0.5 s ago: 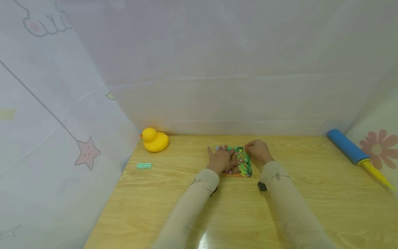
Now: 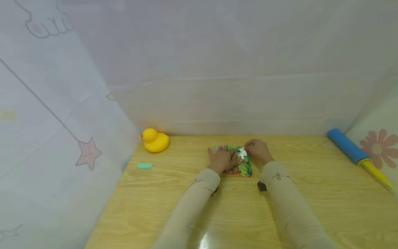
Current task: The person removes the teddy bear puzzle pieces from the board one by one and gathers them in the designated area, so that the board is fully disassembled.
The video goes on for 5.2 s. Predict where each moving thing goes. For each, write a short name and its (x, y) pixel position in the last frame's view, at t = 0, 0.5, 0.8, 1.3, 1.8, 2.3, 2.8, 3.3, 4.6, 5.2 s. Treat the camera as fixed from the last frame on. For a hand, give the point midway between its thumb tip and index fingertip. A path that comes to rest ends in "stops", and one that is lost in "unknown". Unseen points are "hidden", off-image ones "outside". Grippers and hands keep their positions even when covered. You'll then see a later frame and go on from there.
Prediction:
green corner puzzle piece with dark patch: (242, 152) (244, 151) (250, 150) (267, 149) (285, 150) (297, 153) (298, 156) stops
right hand: (240, 147) (243, 145) (248, 145) (265, 144) (284, 144) (296, 147) (298, 150) (296, 153) (290, 146) (272, 144)

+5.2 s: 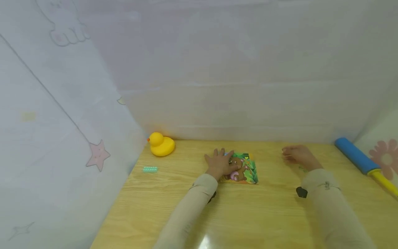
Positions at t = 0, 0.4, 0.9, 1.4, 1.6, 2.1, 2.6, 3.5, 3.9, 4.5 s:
right hand: (278, 150) (267, 149) (255, 152) (245, 153) (244, 153) (241, 156) (241, 157) (241, 158) (240, 156) (239, 155)

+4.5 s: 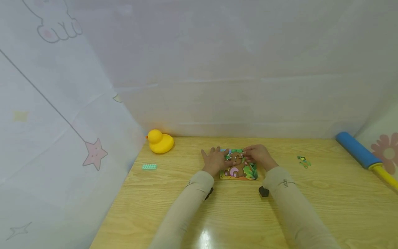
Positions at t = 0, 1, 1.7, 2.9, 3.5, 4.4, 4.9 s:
green and brown bear-head puzzle piece: (237, 154) (243, 152) (252, 151) (278, 154) (282, 156) (286, 159) (287, 159)
right hand: (239, 152) (246, 148) (255, 148) (278, 151) (284, 153) (291, 154) (292, 154)

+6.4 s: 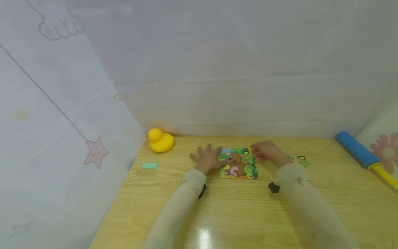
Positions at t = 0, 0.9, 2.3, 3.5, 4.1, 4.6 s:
blue and green corner puzzle piece: (226, 154) (226, 154) (226, 153) (248, 149) (265, 153) (269, 155)
right hand: (247, 146) (227, 154) (229, 152) (249, 149) (265, 152) (269, 155)

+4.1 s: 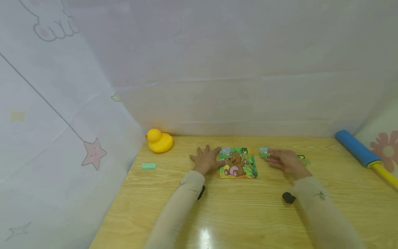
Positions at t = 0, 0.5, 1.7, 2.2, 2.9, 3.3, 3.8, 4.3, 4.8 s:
left hand: (218, 155) (218, 155) (235, 161) unknown
right hand: (264, 152) (269, 154) (252, 153) (247, 155) stops

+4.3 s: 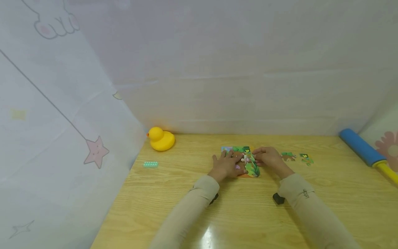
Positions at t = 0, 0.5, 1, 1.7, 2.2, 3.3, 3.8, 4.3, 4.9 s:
leafy puzzle piece with bear paw: (249, 158) (250, 158) (251, 158) (271, 155) (291, 158) (310, 168) stops
right hand: (249, 155) (249, 154) (251, 153) (271, 151) (290, 154) (310, 164) (313, 164) (305, 156) (268, 149)

